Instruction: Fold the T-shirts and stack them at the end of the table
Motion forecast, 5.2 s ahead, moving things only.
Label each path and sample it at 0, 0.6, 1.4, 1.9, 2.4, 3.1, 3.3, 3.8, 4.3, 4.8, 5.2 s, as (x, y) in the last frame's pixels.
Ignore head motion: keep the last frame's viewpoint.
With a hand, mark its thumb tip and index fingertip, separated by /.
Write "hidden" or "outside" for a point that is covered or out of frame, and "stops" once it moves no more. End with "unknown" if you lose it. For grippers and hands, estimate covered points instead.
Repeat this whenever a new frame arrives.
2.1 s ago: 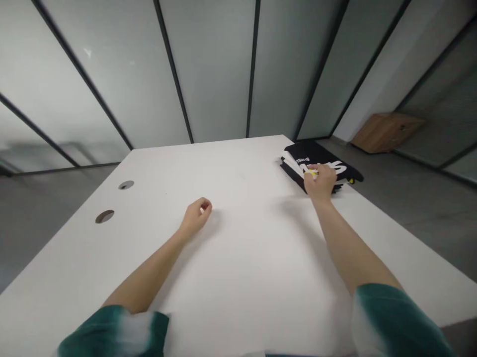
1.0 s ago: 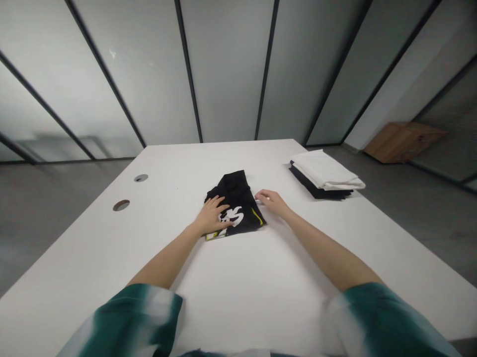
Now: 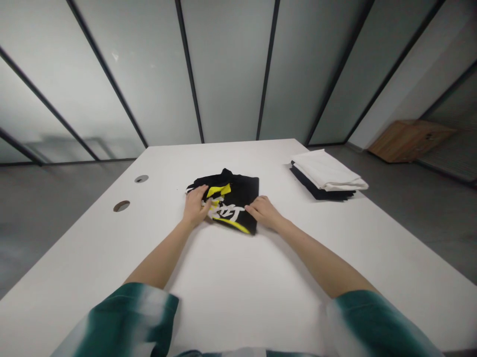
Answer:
black T-shirt with white and yellow print: (227, 198) (221, 206) (228, 212) (221, 205) (209, 206) (201, 207) (179, 200) (171, 199) (121, 212) (123, 218) (123, 218)
left hand: (208, 201)/(208, 187) (159, 195)/(161, 192) (196, 191)/(201, 187) (191, 186)/(196, 192) unknown
right hand: (243, 209)/(248, 216) (245, 215)/(243, 213) (254, 196)/(252, 197) (252, 199)/(248, 201) (246, 208)/(244, 211) (262, 195)/(260, 202) (265, 192)/(264, 200) (257, 198)/(257, 205) (257, 197)/(257, 205) (309, 174)/(310, 172) (320, 161)/(322, 164)

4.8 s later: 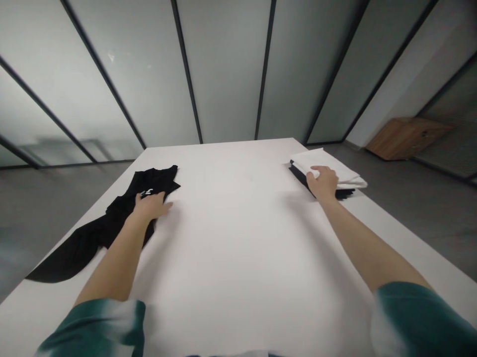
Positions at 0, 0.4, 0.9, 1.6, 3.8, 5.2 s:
long off-white garment: (329, 167) (326, 164) (223, 192) (228, 201) (234, 201) (231, 202)
left hand: (177, 202)/(172, 193) (233, 212)/(233, 198) (237, 215)/(233, 199) (226, 193)/(226, 193) (196, 188)/(202, 187) (221, 187)/(218, 183)
right hand: (309, 174)/(309, 171) (319, 160)/(321, 164) (262, 181)/(253, 191) (240, 217)/(238, 196) (275, 180)/(266, 187) (250, 182)/(248, 184)

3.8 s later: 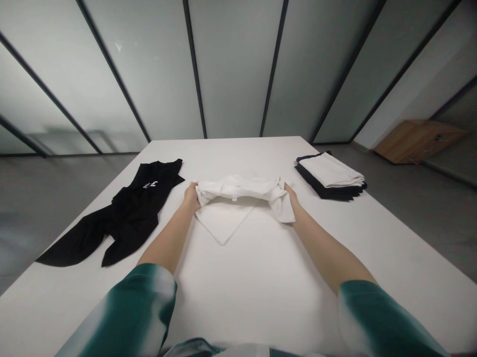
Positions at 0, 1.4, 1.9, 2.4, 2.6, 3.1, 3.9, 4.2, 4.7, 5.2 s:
long off-white garment: (238, 196) (236, 197) (195, 188) (158, 180) (155, 189) (149, 193) (112, 219) stops
white T-shirt: (331, 170) (331, 170) (331, 170) (331, 170) (331, 170) (331, 170) (331, 170) (331, 170) (332, 166) (239, 189)
left hand: (200, 182)/(206, 181) (226, 182)/(223, 178) unknown
right hand: (280, 178)/(271, 184) (256, 178)/(253, 180) (285, 187)/(286, 191) (282, 192)/(282, 195) (281, 193)/(281, 196) (281, 194)/(280, 196) (281, 194)/(279, 197) (297, 187)/(292, 184) (322, 173)/(321, 174) (260, 188)/(258, 192)

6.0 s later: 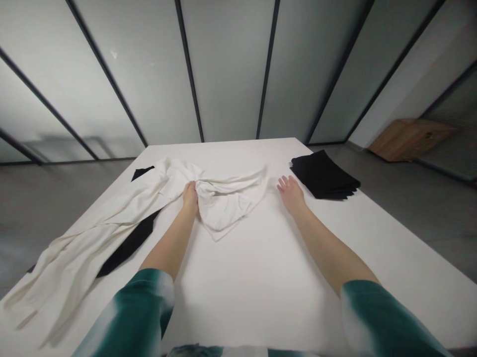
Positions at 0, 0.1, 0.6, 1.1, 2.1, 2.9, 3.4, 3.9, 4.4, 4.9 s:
white T-shirt: (227, 200) (223, 201) (235, 207) (241, 203) (245, 211) (165, 207) (133, 205) stops
left hand: (194, 180)/(195, 180) (190, 182)/(188, 179) (217, 194)/(216, 186) (242, 211)/(243, 212) (238, 192)/(233, 188) unknown
right hand: (287, 179)/(286, 177) (285, 180)/(285, 174) (249, 209)/(246, 198) (260, 201)/(254, 196) (243, 177)/(237, 177) (276, 189)/(274, 192) (273, 193)/(271, 197) (273, 193)/(270, 195) (310, 186)/(315, 178) (339, 170)/(339, 165)

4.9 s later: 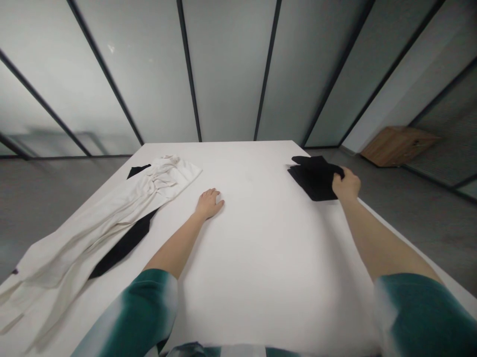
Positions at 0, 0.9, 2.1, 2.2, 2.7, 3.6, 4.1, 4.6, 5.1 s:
plain black garment: (319, 171) (236, 187) (237, 195) (242, 195) (245, 188) (247, 188) (235, 189) (238, 188) (239, 188)
left hand: (221, 201)/(220, 194) (231, 202)/(225, 184) (215, 184)/(211, 181) (223, 191)/(213, 182) (224, 199)/(220, 200) (228, 202)/(224, 196) (177, 179)/(179, 183) (232, 217)/(229, 204) (215, 184)/(221, 189)
right hand: (335, 173)/(335, 168) (258, 190)/(260, 179) (259, 188)/(258, 187) (267, 186)/(266, 185) (270, 181)/(267, 181) (248, 203)/(248, 198) (279, 175)/(279, 175) (249, 200)/(248, 190) (238, 210)/(238, 196)

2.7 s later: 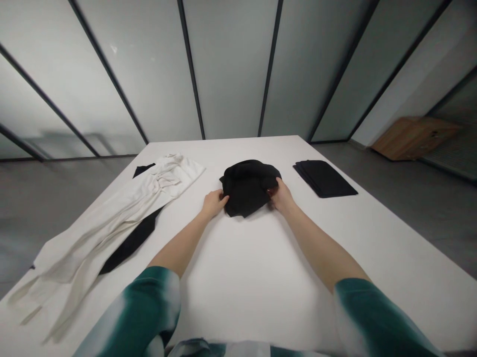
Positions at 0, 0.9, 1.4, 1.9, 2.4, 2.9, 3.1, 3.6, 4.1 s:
plain black garment: (248, 185) (251, 186) (238, 187) (241, 186) (243, 186) (248, 187) (269, 172) (261, 187) (242, 169)
left hand: (228, 197)/(224, 198) (231, 200)/(228, 194) (180, 178)/(183, 181) (236, 215)/(233, 202) (219, 182)/(224, 187) (237, 194)/(237, 182) (242, 216)/(236, 186) (236, 201)/(237, 194) (183, 147)/(178, 150)
right hand: (274, 178)/(271, 178) (252, 201)/(252, 196) (284, 172)/(284, 171) (253, 198)/(252, 187) (241, 208)/(242, 193) (256, 184)/(257, 192) (279, 166)/(267, 169) (250, 182)/(248, 181) (303, 152)/(304, 152)

